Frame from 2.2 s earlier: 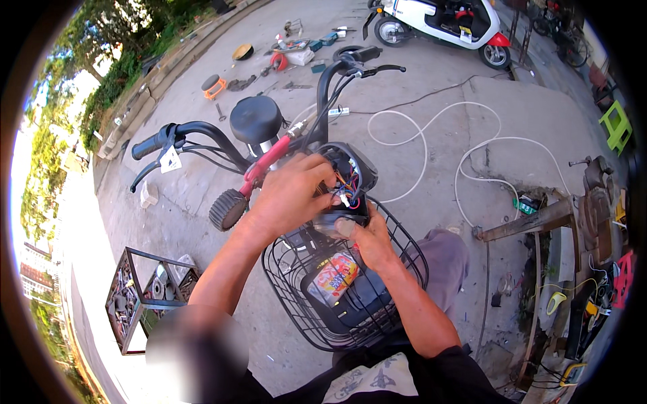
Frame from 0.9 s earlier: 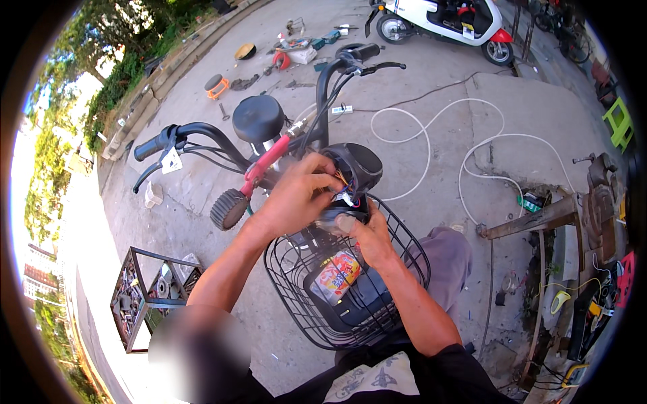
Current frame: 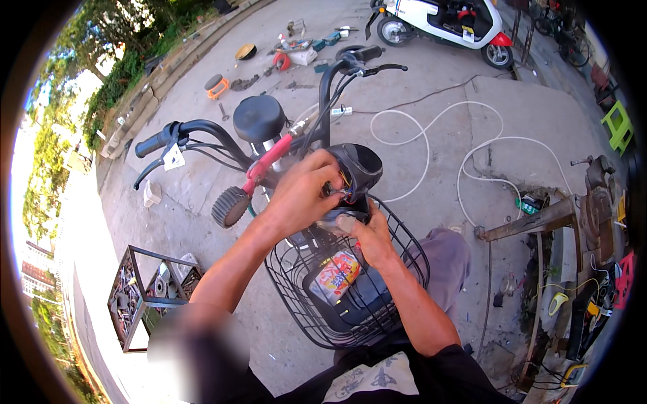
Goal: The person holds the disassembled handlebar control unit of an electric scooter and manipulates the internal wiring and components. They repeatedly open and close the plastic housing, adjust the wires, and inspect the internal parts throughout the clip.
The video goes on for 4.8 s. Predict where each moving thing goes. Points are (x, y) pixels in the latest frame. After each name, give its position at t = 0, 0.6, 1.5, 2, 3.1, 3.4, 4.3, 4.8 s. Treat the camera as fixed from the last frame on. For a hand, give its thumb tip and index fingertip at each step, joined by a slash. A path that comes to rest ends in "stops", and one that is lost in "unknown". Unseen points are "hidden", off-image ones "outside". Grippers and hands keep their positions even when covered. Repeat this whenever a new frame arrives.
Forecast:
left hand: (336, 198)/(332, 188) (338, 192)/(336, 185) (327, 202)/(341, 194) (328, 201)/(342, 192) (327, 198)/(331, 193) (325, 191)/(323, 186) (330, 195)/(340, 181) (334, 190)/(334, 184)
right hand: (340, 220)/(344, 199) (339, 217)/(346, 201) (338, 219)/(347, 196) (338, 218)/(347, 196) (328, 215)/(342, 198) (323, 213)/(345, 195) (346, 201)/(351, 188) (346, 205)/(353, 187)

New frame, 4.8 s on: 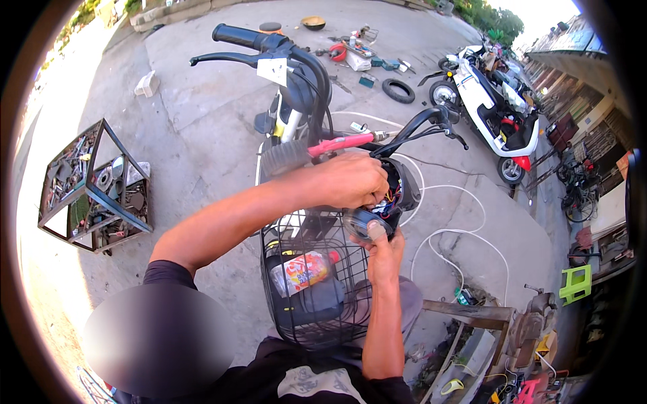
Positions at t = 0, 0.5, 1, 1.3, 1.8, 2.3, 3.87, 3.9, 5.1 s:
left hand: (371, 203)/(374, 198) (379, 199)/(389, 187) (373, 206)/(379, 202) (368, 206)/(372, 200) (361, 204)/(364, 197) (358, 202)/(370, 196) (367, 197)/(369, 182) stops
right hand: (374, 221)/(378, 208) (377, 219)/(381, 205) (381, 219)/(379, 206) (372, 222)/(373, 209) (358, 220)/(374, 209) stops

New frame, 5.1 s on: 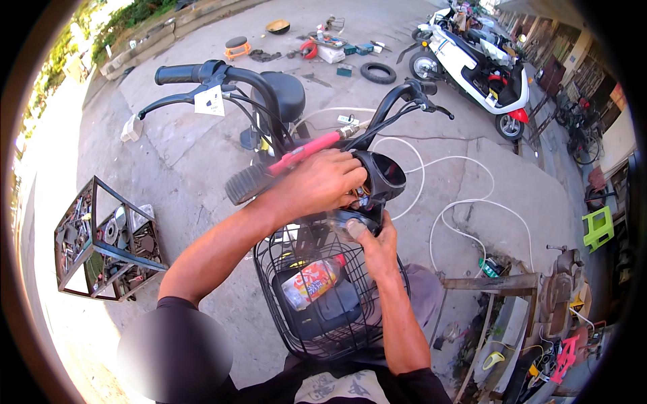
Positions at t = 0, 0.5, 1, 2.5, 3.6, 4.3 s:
black scooter control unit housing with wiring: (372, 190) (368, 193) (371, 196) (355, 203) (338, 208) (333, 210)
left hand: (353, 201)/(352, 184) (351, 183)/(362, 158) (360, 173)/(367, 158) (356, 224)/(325, 178) (327, 241)/(317, 198) (327, 249)/(310, 209)
right hand: (350, 224)/(361, 206) (354, 221)/(362, 204) (351, 224)/(362, 207) (331, 237)/(371, 215) (342, 241)/(374, 216) (347, 238)/(375, 215)

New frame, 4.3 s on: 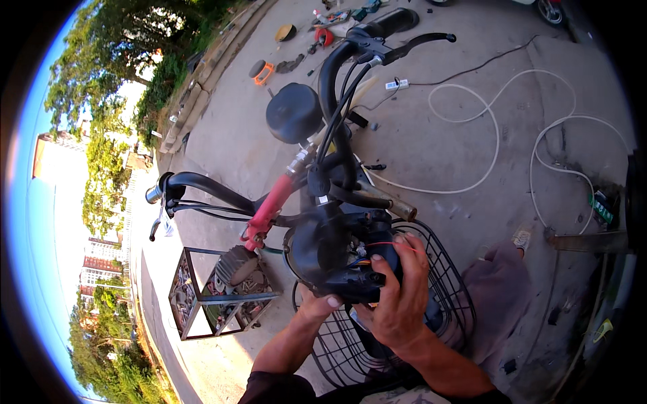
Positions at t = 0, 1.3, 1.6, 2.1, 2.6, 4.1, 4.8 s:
black scooter control unit housing with wiring: (339, 252) (372, 236) (377, 233) (377, 232) (375, 235) (397, 226) (399, 226)
left hand: (336, 300)/(333, 244) (383, 288)/(327, 220) (385, 282)/(328, 216) (373, 279)/(331, 214) (378, 283)/(321, 219) (392, 329)/(378, 312) (386, 327)/(375, 312)
right hand: (362, 281)/(377, 256) (367, 274)/(407, 230) (379, 270)/(418, 223) (381, 269)/(416, 223) (382, 267)/(417, 224) (413, 256)/(419, 227) (413, 252)/(419, 225)

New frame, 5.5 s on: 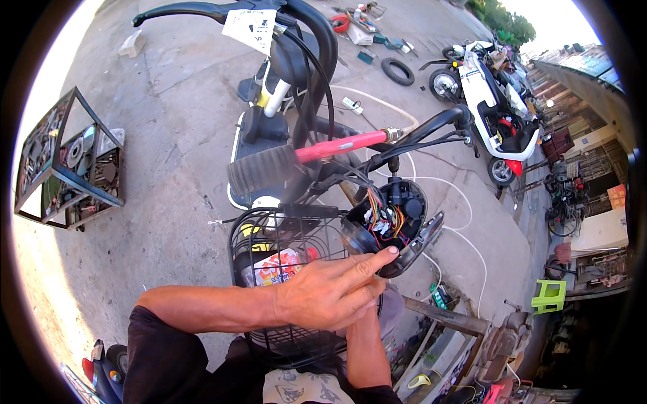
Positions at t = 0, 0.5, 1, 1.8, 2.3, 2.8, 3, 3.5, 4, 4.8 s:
black scooter control unit housing with wiring: (390, 224) (389, 225) (386, 224) (372, 228) (373, 231) (358, 232) (355, 228) (355, 226) (365, 235) (353, 234)
left hand: (368, 295)/(374, 282) (366, 296)/(370, 286) (359, 292)/(365, 275) (365, 274)/(343, 198) (348, 261)/(346, 185) (337, 233)/(331, 181) (317, 209)/(337, 190) (311, 221)/(331, 187) (315, 210)/(324, 212) (300, 202)/(310, 207)
right hand: (363, 248)/(369, 233) (359, 253)/(366, 238) (350, 263)/(357, 248) (339, 246)/(398, 234) (336, 249)/(402, 242) (341, 255)/(391, 251) (346, 255)/(385, 252) (347, 257)/(386, 250) (340, 253)/(389, 246) (346, 257)/(381, 250)

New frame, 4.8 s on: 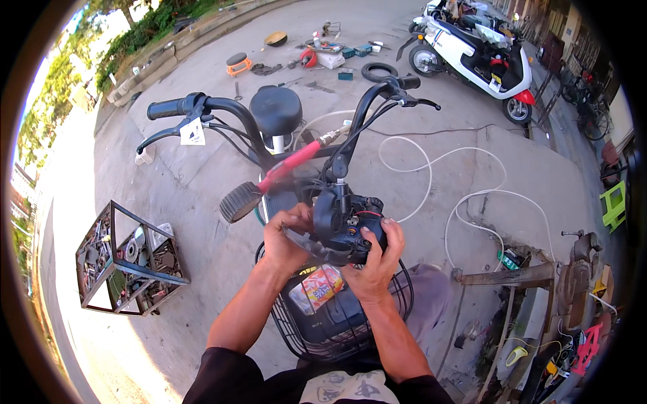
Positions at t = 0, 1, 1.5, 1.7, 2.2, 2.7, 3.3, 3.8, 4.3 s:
black scooter control unit housing with wiring: (342, 226) (330, 230) (332, 230) (337, 229) (351, 223) (361, 222) (361, 219) (364, 216) (364, 208)
left hand: (290, 217)/(300, 218) (286, 211)/(313, 206) (285, 214)/(315, 206) (288, 214)/(318, 207) (294, 216)/(321, 219) (299, 209)/(326, 217) (303, 214)/(320, 236) (308, 220)/(339, 217) (323, 205)/(336, 195)
right hand: (350, 248)/(365, 229) (350, 255)/(357, 233) (349, 257)/(360, 233) (352, 254)/(364, 230) (347, 249)/(374, 227) (345, 245)/(380, 222) (344, 244)/(388, 211) (348, 248)/(394, 215) (393, 233)/(389, 213)

